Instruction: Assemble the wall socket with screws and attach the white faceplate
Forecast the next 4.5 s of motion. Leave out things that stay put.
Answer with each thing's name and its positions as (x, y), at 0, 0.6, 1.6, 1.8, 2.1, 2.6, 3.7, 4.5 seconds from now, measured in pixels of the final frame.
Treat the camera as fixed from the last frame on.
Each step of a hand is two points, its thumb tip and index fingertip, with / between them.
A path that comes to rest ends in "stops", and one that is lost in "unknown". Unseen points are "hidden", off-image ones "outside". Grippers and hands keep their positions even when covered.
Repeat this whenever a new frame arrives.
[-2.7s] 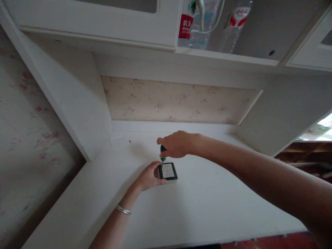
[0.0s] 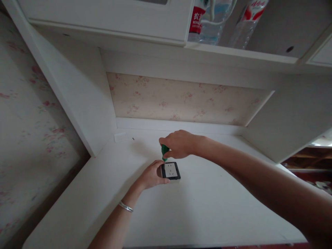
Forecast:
green-handled screwdriver: (165, 153) (166, 154) (164, 154) (164, 154) (165, 154) (169, 151) (206, 161) (209, 163)
left hand: (168, 182)/(167, 164) (168, 182)/(166, 164) (169, 182)/(166, 163) (169, 183)/(166, 164) (169, 182)/(166, 165) (169, 183)/(167, 164) (145, 146)/(144, 144) (140, 142)/(141, 141)
right hand: (165, 157)/(164, 147) (161, 155)/(170, 146) (161, 156)/(166, 148) (159, 154)/(167, 147) (156, 150)/(168, 146) (163, 144)/(173, 142) (216, 161)/(212, 163) (218, 162)/(214, 165)

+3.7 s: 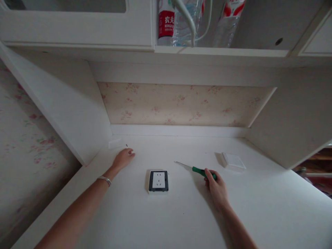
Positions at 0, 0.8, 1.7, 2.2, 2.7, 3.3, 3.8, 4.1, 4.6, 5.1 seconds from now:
small screw: (127, 145) hidden (155, 173) (158, 174) hidden hidden hidden hidden hidden hidden
left hand: (134, 154)/(134, 152) (130, 149)/(132, 148) (156, 175)/(155, 175) (158, 176)/(159, 174) (165, 177)/(166, 176) (166, 178)/(167, 174) (165, 178)/(168, 178) stops

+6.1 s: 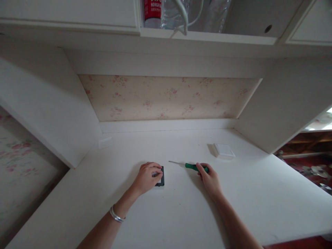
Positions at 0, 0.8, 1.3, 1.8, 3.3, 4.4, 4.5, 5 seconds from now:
green-handled screwdriver: (190, 166) (192, 167) (177, 161) (165, 161) (158, 161) (153, 164) (155, 162) (152, 162)
left hand: (161, 173)/(163, 175) (148, 191)/(149, 165) (150, 193)/(150, 167) stops
right hand: (198, 165)/(197, 166) (202, 164)/(200, 165) (182, 151)/(185, 152) (167, 153)/(171, 153) (157, 161)/(157, 152) (154, 169)/(149, 157) (153, 168)/(155, 154) (153, 167)/(149, 154)

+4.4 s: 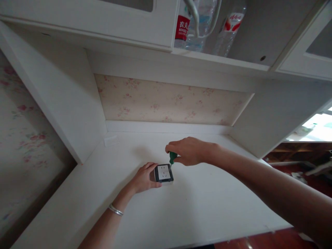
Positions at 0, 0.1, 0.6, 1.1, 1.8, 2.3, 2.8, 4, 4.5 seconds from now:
right hand: (174, 162)/(168, 152) (173, 161)/(172, 150) (173, 160)/(168, 150) (170, 159)/(168, 146) (173, 160)/(167, 147) (173, 155)/(173, 148) (173, 156)/(169, 147) (172, 155)/(169, 145) (171, 155)/(171, 145)

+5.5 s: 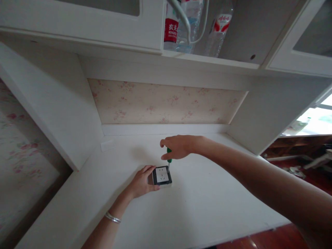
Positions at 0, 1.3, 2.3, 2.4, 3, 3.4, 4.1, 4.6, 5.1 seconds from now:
right hand: (164, 158)/(165, 149) (166, 155)/(172, 147) (163, 155)/(171, 147) (165, 155)/(169, 146) (170, 157)/(169, 149) (166, 155)/(168, 146) (168, 156)/(168, 147) (168, 158)/(165, 149) (170, 157)/(170, 146)

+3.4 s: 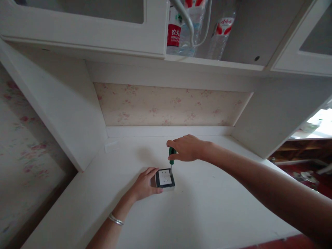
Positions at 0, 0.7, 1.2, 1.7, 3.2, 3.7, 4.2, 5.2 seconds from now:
green-handled screwdriver: (172, 158) (171, 158) (171, 158) (174, 157) (177, 159) (192, 163) (182, 175) (181, 175)
left hand: (162, 192)/(161, 169) (162, 191)/(161, 169) (162, 191)/(161, 169) (163, 190)/(161, 169) (162, 190)/(160, 168) (163, 188)/(161, 169) (164, 188)/(160, 167) (113, 152)/(114, 154)
right hand: (169, 158)/(171, 148) (171, 159)/(171, 150) (171, 160)/(168, 151) (172, 160)/(173, 149) (172, 152)/(183, 151) (202, 161)/(198, 165) (188, 184)/(187, 177) (191, 177)/(186, 177)

